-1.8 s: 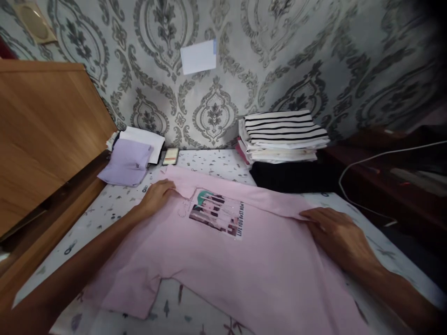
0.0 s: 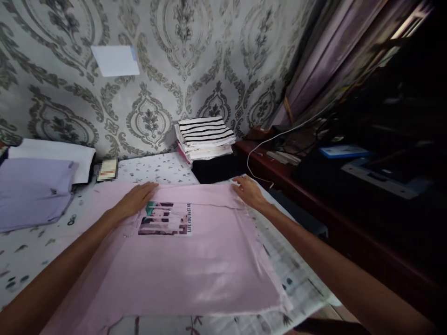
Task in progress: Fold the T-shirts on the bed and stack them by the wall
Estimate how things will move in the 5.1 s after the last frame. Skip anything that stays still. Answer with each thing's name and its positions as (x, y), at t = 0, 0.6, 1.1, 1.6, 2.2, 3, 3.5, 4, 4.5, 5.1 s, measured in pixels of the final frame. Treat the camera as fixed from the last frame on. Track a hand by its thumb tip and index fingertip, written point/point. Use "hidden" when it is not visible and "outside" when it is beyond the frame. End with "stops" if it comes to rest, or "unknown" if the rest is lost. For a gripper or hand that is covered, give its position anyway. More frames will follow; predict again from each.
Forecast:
pink printed T-shirt: (178, 240) (176, 239) (178, 248) (186, 242) (187, 241) (189, 240) (175, 255) (186, 243) (182, 236) (169, 251)
left hand: (153, 193)/(157, 186) (161, 196)/(161, 184) (221, 205)/(225, 198) (220, 176)/(217, 184) (227, 174)/(220, 181) (229, 176)/(225, 186) (237, 210)/(239, 199) (188, 199)/(183, 186) (123, 214)/(116, 200) (68, 238)/(68, 221)
right hand: (234, 187)/(231, 185) (240, 185)/(237, 183) (240, 197)/(237, 197) (240, 204)/(238, 205) (240, 195)/(242, 193) (235, 196)/(231, 194) (247, 192)/(241, 189) (221, 202)/(221, 189) (222, 202)/(220, 193) (229, 273)/(220, 245)

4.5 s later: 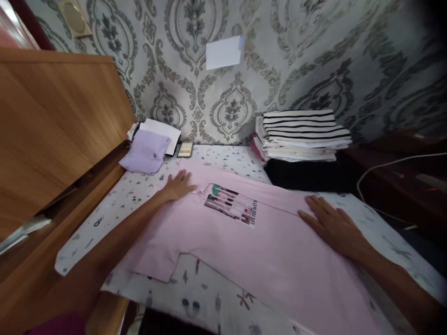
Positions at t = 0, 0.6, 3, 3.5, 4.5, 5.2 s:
pink printed T-shirt: (241, 226) (230, 230) (244, 216) (243, 215) (221, 208) (228, 211)
left hand: (196, 185)/(191, 174) (163, 187)/(163, 177) (171, 174)/(167, 177) (166, 184)/(162, 186) stops
right hand: (303, 213)/(300, 203) (296, 286)/(288, 254) (352, 259)/(352, 256) (348, 265)/(357, 268) (182, 159)/(186, 165) (191, 172)/(193, 172)

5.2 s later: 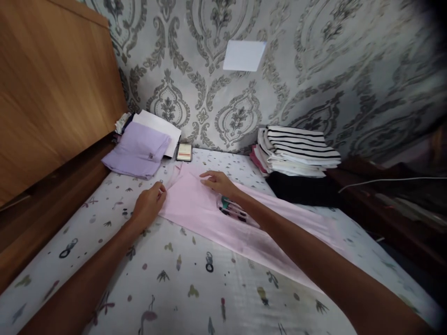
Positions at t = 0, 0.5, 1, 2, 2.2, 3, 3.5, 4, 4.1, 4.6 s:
pink printed T-shirt: (248, 231) (244, 231) (240, 226) (244, 227) (246, 227) (250, 225) (260, 227) (271, 231) (269, 231) (265, 230)
left hand: (164, 193)/(164, 194) (164, 193)/(165, 194) (160, 201)/(164, 192) (153, 201)/(157, 195) (153, 203)/(157, 197) (239, 218)/(234, 218) (250, 221)/(242, 223) stops
right hand: (200, 181)/(199, 180) (195, 181)/(197, 180) (195, 172)/(196, 172) (204, 184)/(200, 172) (207, 183)/(203, 172) (344, 270)/(333, 259) (361, 262)/(355, 261) (409, 324)/(404, 328) (399, 328)/(396, 330) outside/(405, 333)

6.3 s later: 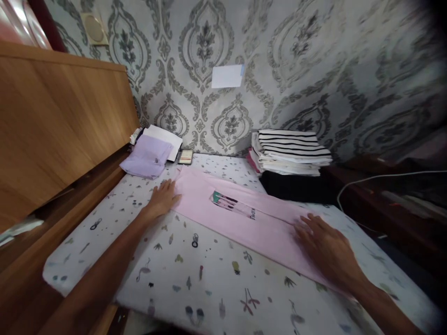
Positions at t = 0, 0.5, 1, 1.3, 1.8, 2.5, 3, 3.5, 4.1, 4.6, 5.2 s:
pink printed T-shirt: (243, 214) (231, 212) (233, 213) (235, 209) (253, 219) (255, 223) (253, 228) (252, 223) (267, 220) (290, 228) (285, 235)
left hand: (179, 194)/(175, 183) (161, 195)/(156, 194) (159, 193)/(156, 195) (174, 189)/(175, 189) (217, 225)/(227, 229) (222, 202)/(222, 196) (220, 213)/(216, 196) (200, 205)/(194, 198) (223, 208)/(217, 210) (282, 255)/(292, 260) (257, 229)/(252, 222)

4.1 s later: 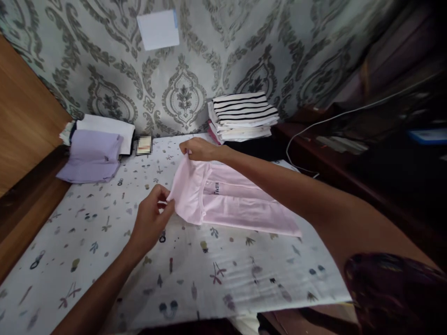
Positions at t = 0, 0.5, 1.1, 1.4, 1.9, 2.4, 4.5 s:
pink printed T-shirt: (223, 195) (253, 199) (252, 204) (249, 203) (268, 210) (285, 216) (247, 99)
left hand: (174, 200)/(169, 203) (237, 226)/(244, 229) (216, 207)/(211, 201) (214, 211)/(206, 201) (223, 214)/(223, 210) (294, 264)/(287, 251) (217, 101)/(214, 89)
right hand: (193, 154)/(186, 156) (247, 162)/(237, 166) (239, 174)/(228, 173) (217, 177)/(203, 178) (237, 163)/(231, 163) (298, 195)/(280, 194) (271, 93)/(269, 92)

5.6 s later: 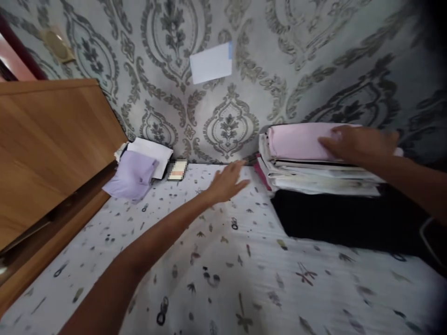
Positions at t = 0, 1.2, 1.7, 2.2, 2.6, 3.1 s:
pink printed T-shirt: (307, 141) (317, 154) stops
lavender T-shirt: (131, 175) (195, 241) (180, 261) (166, 283) (217, 300) (219, 285)

